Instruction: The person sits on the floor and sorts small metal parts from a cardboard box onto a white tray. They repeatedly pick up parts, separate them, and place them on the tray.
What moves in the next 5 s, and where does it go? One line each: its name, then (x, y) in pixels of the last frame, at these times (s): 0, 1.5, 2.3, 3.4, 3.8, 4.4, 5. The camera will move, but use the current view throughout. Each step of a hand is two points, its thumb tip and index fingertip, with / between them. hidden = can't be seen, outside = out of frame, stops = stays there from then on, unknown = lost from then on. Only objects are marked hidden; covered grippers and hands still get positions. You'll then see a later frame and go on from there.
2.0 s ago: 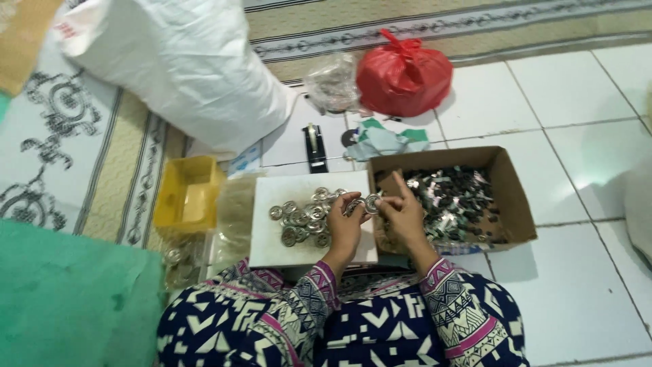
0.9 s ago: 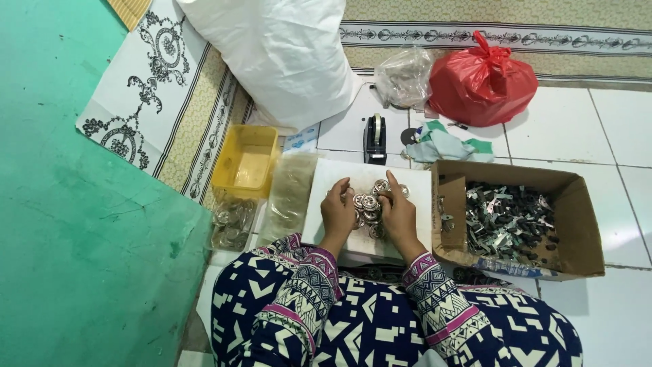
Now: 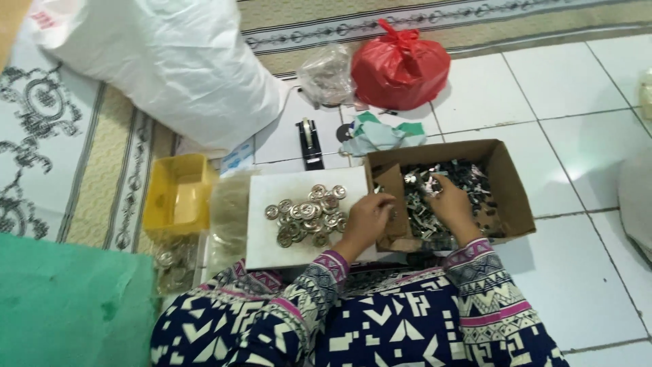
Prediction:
left hand: (390, 207)/(395, 200) (409, 229)/(408, 232) (410, 217)/(410, 213) (399, 196)/(399, 197) (414, 180)/(416, 175) (393, 171)/(391, 169) (404, 203)/(405, 204)
right hand: (424, 199)/(431, 176) (442, 226)/(436, 219) (499, 206)/(502, 194) (481, 195)/(494, 185) (433, 182)/(440, 169) (402, 200)/(394, 188) (452, 218)/(448, 195)

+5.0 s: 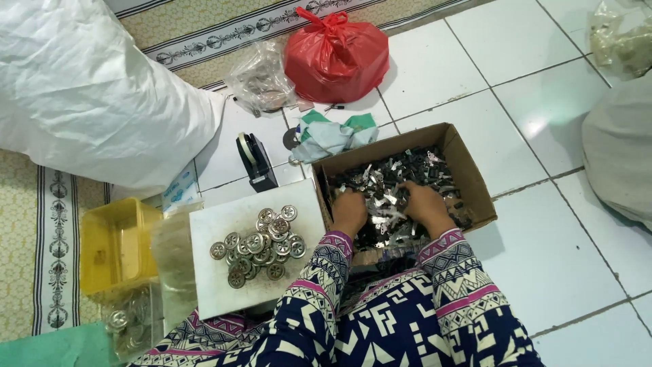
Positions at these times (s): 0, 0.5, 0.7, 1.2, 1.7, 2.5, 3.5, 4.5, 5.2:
round metal disc: hidden (404, 185) (405, 182) (404, 188) (376, 190) (253, 236) hidden hidden hidden
round metal disc: hidden hidden hidden hidden (347, 198) (238, 246) hidden hidden hidden
clear plastic bag: (174, 260) (174, 260) (174, 260) (174, 260) (174, 260) (174, 260) (174, 263) (160, 286) (241, 240)
left hand: (358, 205)/(360, 205) (358, 209)/(357, 212) (374, 211)/(370, 208) (395, 193)/(384, 192) (354, 202)/(350, 170) (237, 246)/(234, 239) (154, 315)/(159, 304) (145, 303)/(137, 299) (166, 305)/(169, 285)
right hand: (408, 213)/(402, 189) (395, 184)/(399, 179) (399, 184)/(406, 176) (398, 186)/(402, 181) (375, 191)/(383, 176) (252, 239)/(250, 221) (174, 293)/(168, 289) (159, 292)/(161, 288) (282, 201)/(274, 192)

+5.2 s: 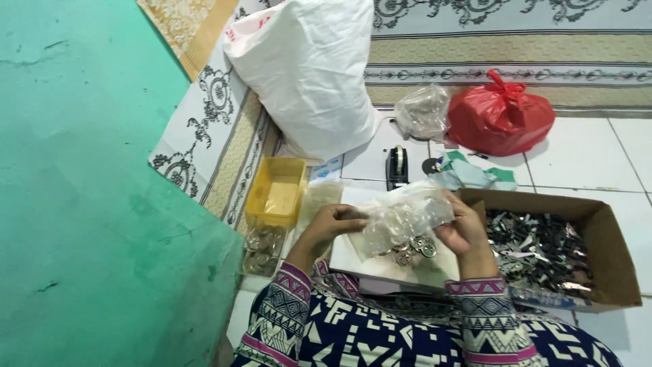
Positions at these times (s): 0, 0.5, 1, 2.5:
clear plastic bag: (399, 216) (376, 207) (352, 203) (377, 225)
left hand: (369, 226)/(366, 216) (332, 205)/(320, 198) (372, 202)/(363, 205) (359, 219)/(361, 221)
right hand: (440, 201)/(436, 191) (436, 215)/(441, 194) (372, 219)/(373, 175) (401, 221)/(404, 197)

